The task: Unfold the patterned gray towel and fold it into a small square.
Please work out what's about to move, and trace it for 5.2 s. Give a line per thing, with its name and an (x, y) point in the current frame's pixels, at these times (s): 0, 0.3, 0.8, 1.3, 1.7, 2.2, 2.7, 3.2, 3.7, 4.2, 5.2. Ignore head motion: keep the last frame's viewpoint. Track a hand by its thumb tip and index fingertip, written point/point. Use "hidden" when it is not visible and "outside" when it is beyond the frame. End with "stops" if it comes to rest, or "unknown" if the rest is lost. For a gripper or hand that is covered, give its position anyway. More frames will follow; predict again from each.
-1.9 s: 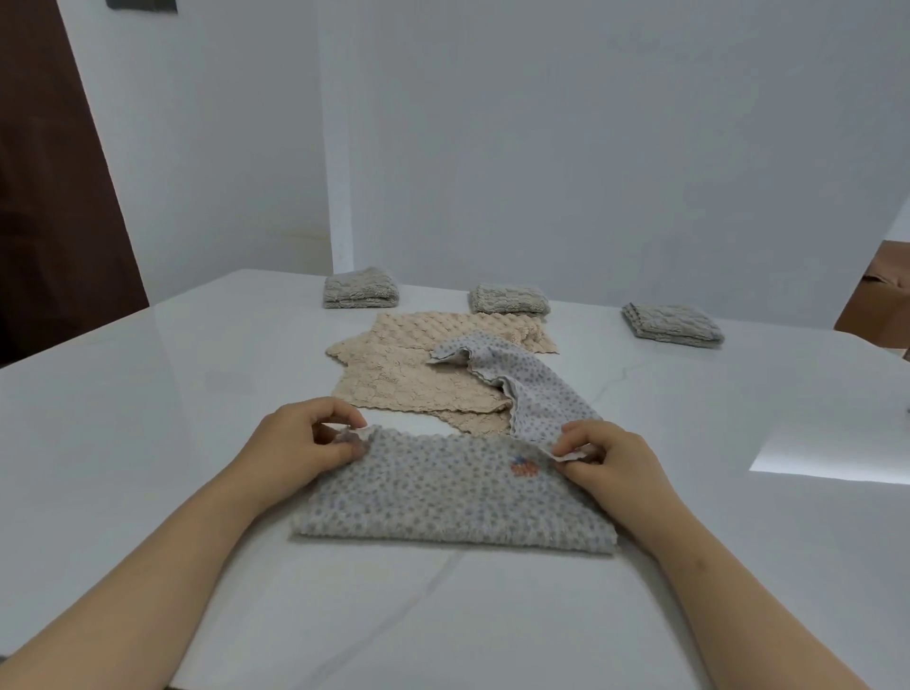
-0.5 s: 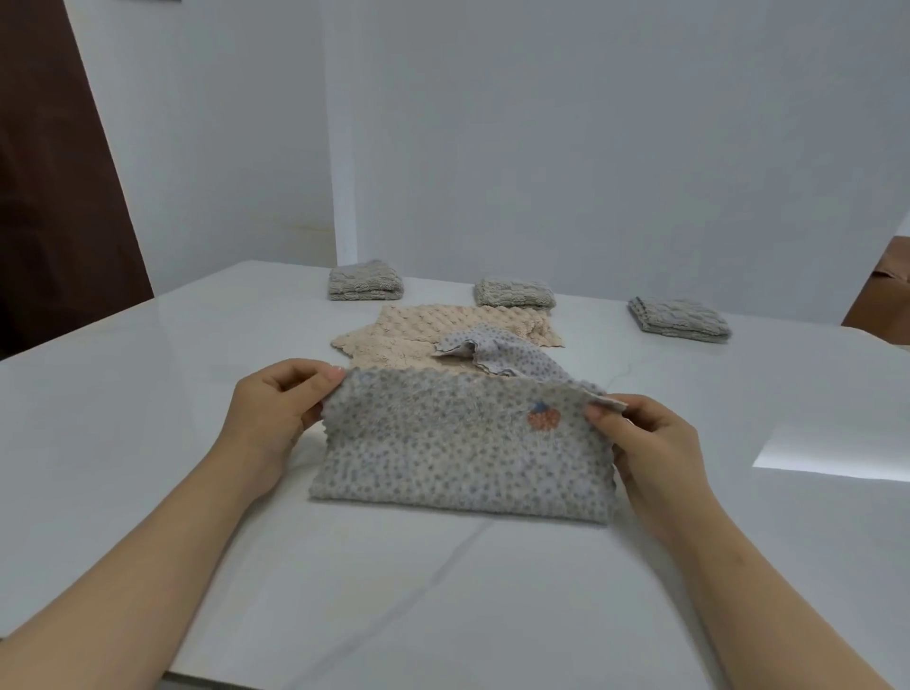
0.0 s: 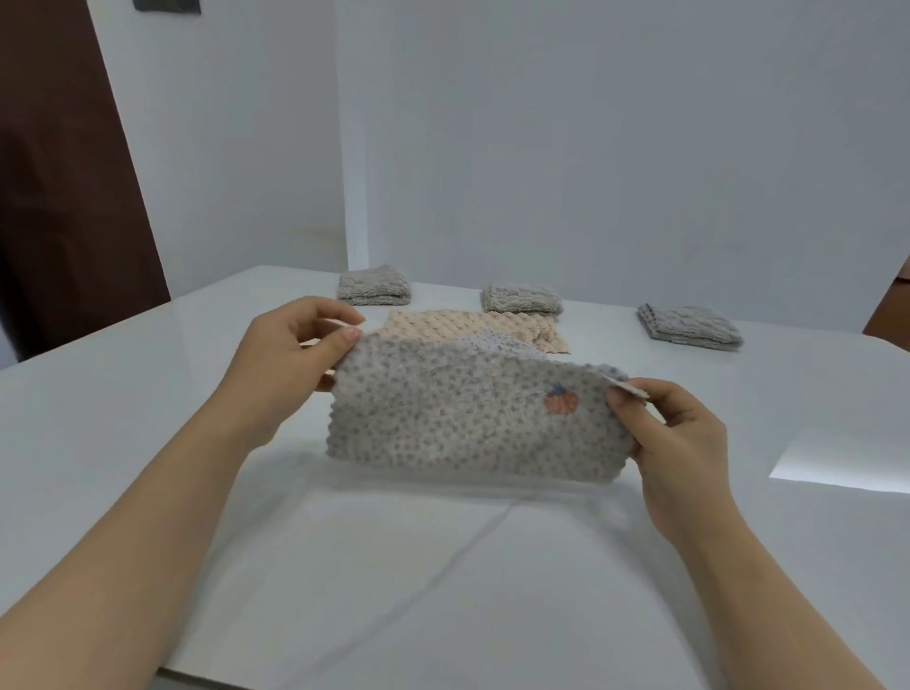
patterned gray towel: (478, 410) (478, 449) (474, 479) (472, 483) (469, 482) (474, 485) (486, 489) (447, 478) (396, 488) (413, 482) (395, 489)
left hand: (352, 321)/(363, 318) (359, 353)/(374, 353) (371, 431)/(398, 422) (471, 479)/(466, 432) (479, 479)/(468, 425) (527, 498)/(500, 438) (463, 496)/(443, 437) (329, 441)/(351, 433) (326, 442)/(349, 434) (380, 459)/(369, 445) (357, 454)/(390, 446)
right hand: (609, 387)/(618, 391) (589, 414)/(596, 413) (574, 455)/(575, 415) (503, 468)/(522, 421) (584, 476)/(603, 451) (571, 474)/(605, 494) (595, 475)/(611, 423) (486, 405)/(493, 341) (373, 434)/(388, 385) (462, 436)/(440, 424) (428, 457)/(429, 417)

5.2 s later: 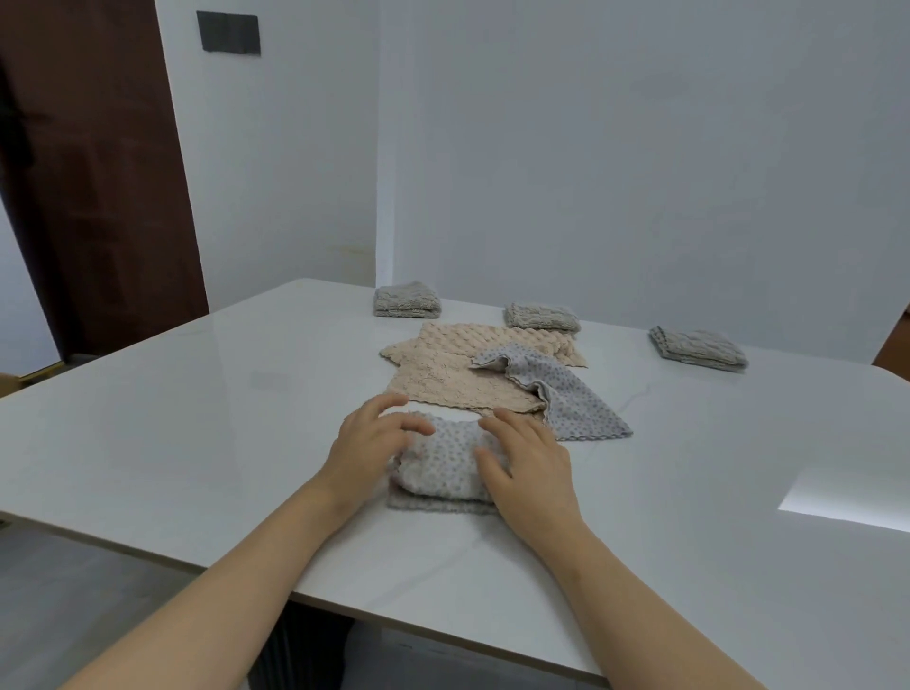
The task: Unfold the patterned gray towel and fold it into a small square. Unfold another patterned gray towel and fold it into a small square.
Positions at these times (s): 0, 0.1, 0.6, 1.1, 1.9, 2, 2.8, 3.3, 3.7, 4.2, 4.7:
patterned gray towel: (446, 464) (443, 463) (449, 467) (441, 465) (319, 409) (308, 396) (253, 333) (237, 326) (222, 322) stops
left hand: (421, 431)/(444, 428) (421, 422)/(452, 424) (423, 487)/(429, 435) (406, 461)/(409, 426) (267, 396)/(273, 378) (242, 372)/(250, 357) (219, 311)/(223, 315) (229, 314)/(231, 334) (214, 325)/(211, 318) (231, 331)/(236, 319) (294, 375)/(306, 373)
right hand: (476, 438)/(471, 410) (465, 442)/(467, 409) (465, 466)/(483, 426) (485, 473)/(480, 449) (316, 405)/(326, 378) (301, 389)/(310, 366) (252, 324)/(258, 315) (256, 322)/(258, 326) (234, 332)/(238, 322) (259, 332)/(260, 316) (345, 378)/(340, 368)

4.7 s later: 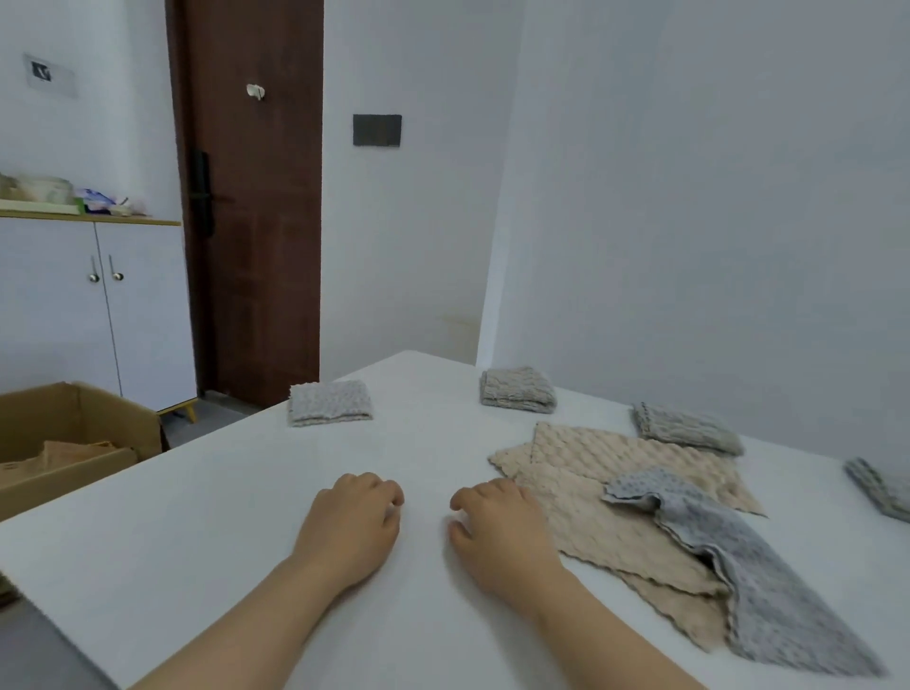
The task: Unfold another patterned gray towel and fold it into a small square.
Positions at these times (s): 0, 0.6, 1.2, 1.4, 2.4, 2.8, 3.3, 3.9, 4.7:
patterned gray towel: (742, 565) (735, 547) (747, 571) (748, 581) (750, 631) (740, 687) outside outside outside
left hand: (396, 490)/(408, 484) (632, 614)/(646, 600) (738, 601)/(737, 589) (741, 633)/(769, 618) (778, 672)/(783, 671) (687, 616)/(682, 587) (719, 648)/(733, 659) (724, 637)/(713, 600) (730, 595)/(722, 557)
right hand: (454, 503)/(447, 485) (751, 602)/(740, 584) (754, 603)/(748, 626) (770, 633)/(764, 659) (798, 647)/(767, 644) (757, 676)/(731, 599) outside (757, 681)/(746, 618) (815, 680)/(807, 631)

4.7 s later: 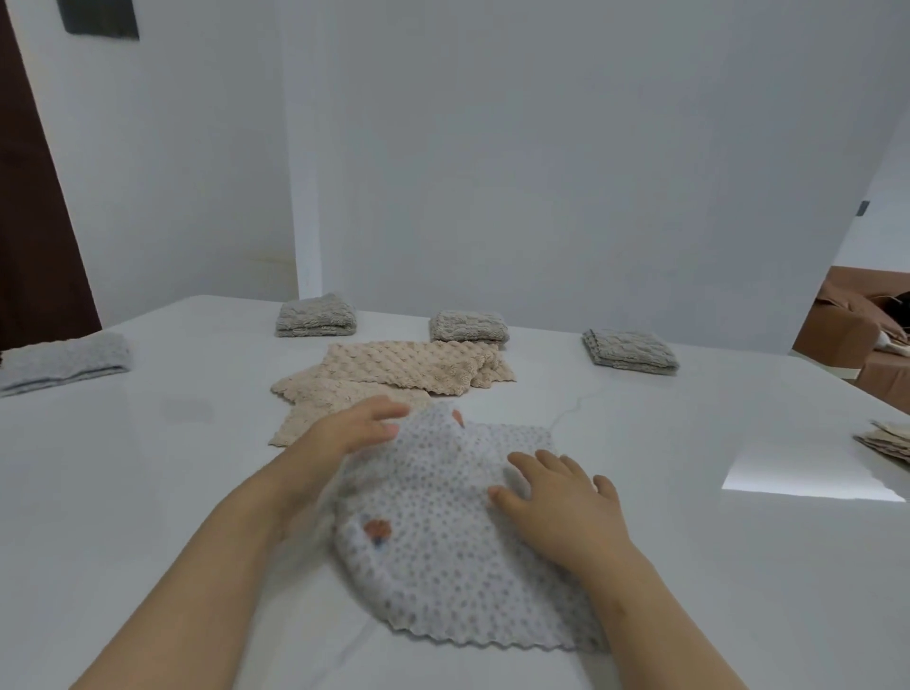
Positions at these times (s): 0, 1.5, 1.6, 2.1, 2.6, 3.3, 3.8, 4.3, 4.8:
patterned gray towel: (462, 526) (473, 547) (473, 547) (479, 524) (477, 524) (449, 585) (436, 543) (432, 515) (432, 521)
left hand: (414, 432)/(422, 408) (442, 667)/(448, 575) (431, 637)/(435, 571) (468, 585)/(425, 558) (385, 566)/(414, 580) (316, 567)/(316, 580) (335, 464)/(328, 475) (337, 440)/(326, 455) (347, 449)/(340, 453)
right hand: (493, 478)/(504, 450) (547, 648)/(551, 614) (551, 650)/(551, 612) (590, 588)/(586, 600) (602, 597)/(566, 559) (609, 598)/(604, 619) (565, 488)/(565, 501) (539, 456)/(535, 468) (525, 468)/(527, 478)

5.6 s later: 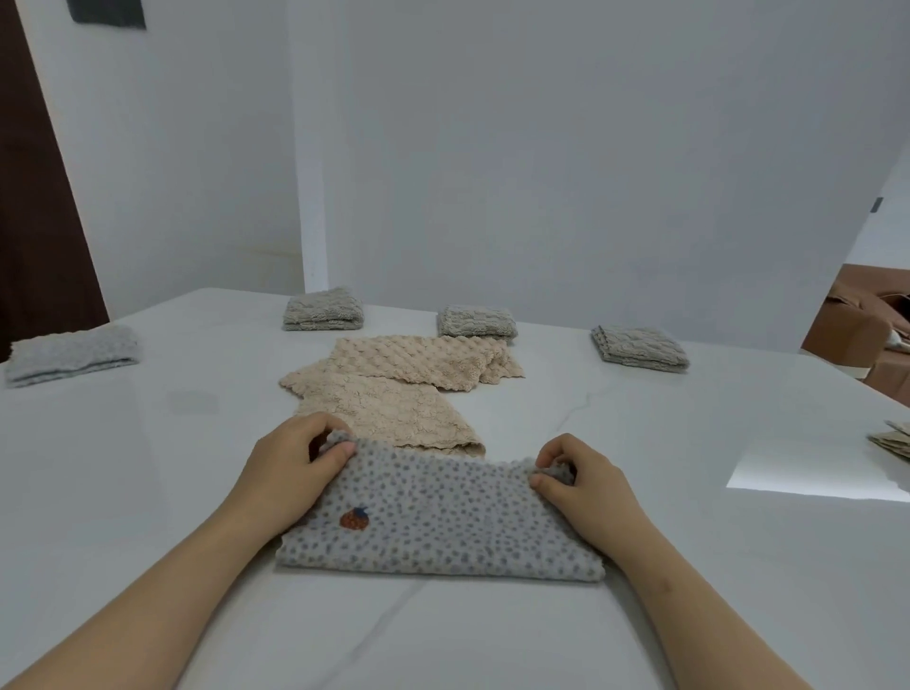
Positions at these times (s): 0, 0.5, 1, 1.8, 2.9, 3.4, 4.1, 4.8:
patterned gray towel: (442, 515) (442, 514) (442, 510) (454, 509) (447, 501) (447, 503) (380, 507) (377, 511)
left hand: (355, 437)/(358, 441) (356, 437)/(348, 441) (345, 447)/(343, 442) (398, 446)/(407, 440) (447, 526)/(420, 471) (386, 534)/(373, 474) (276, 496)/(309, 459) (302, 473)/(321, 467)
right hand: (528, 472)/(538, 469) (536, 469)/(543, 475) (536, 447)/(553, 466) (558, 481)/(561, 437) (552, 517)/(598, 522) (584, 523)/(595, 529) (356, 455)/(377, 466) (393, 497)/(386, 467)

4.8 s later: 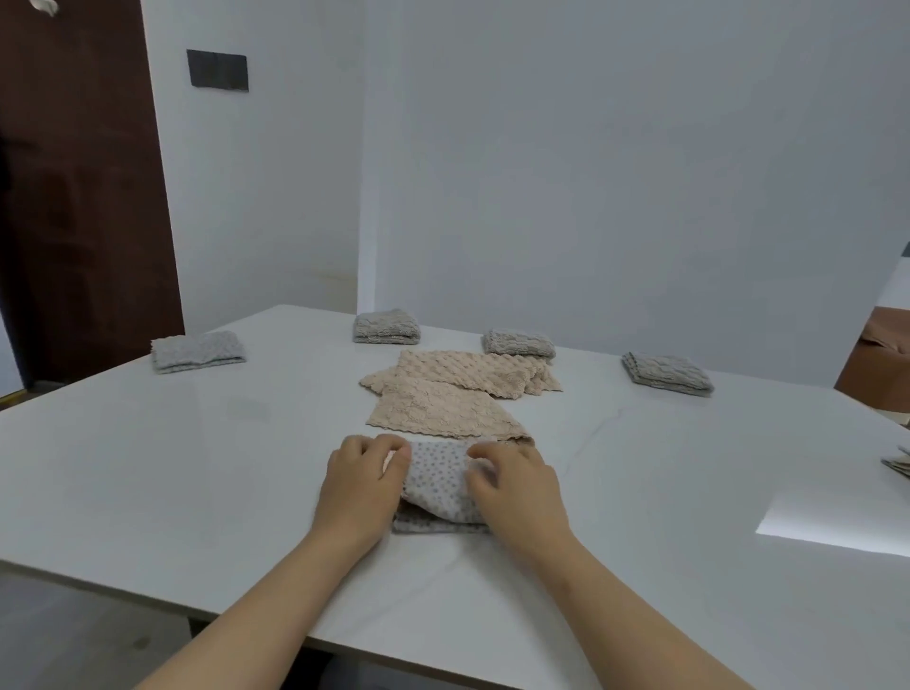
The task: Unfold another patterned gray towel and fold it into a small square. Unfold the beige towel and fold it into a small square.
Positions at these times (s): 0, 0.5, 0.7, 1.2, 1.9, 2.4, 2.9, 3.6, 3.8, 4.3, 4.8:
patterned gray towel: (444, 487) (447, 484) (446, 489) (498, 529) (753, 629) outside (905, 672) outside outside hidden hidden
left hand: (403, 440)/(411, 440) (421, 497)/(424, 454) (427, 492)/(432, 460) (478, 537)/(485, 529) (770, 645)/(772, 625) outside (878, 631)/(875, 608) (549, 494)/(534, 508) (501, 451)/(497, 464) (502, 408)/(486, 399) (489, 396)/(481, 400)
right hand: (471, 462)/(462, 443) (461, 496)/(470, 459) (467, 496)/(487, 450) (562, 545)/(562, 504) (877, 644)/(866, 598) outside outside (620, 499)/(604, 486) (586, 468)/(573, 462) (543, 418)/(538, 409) (502, 393)/(497, 377)

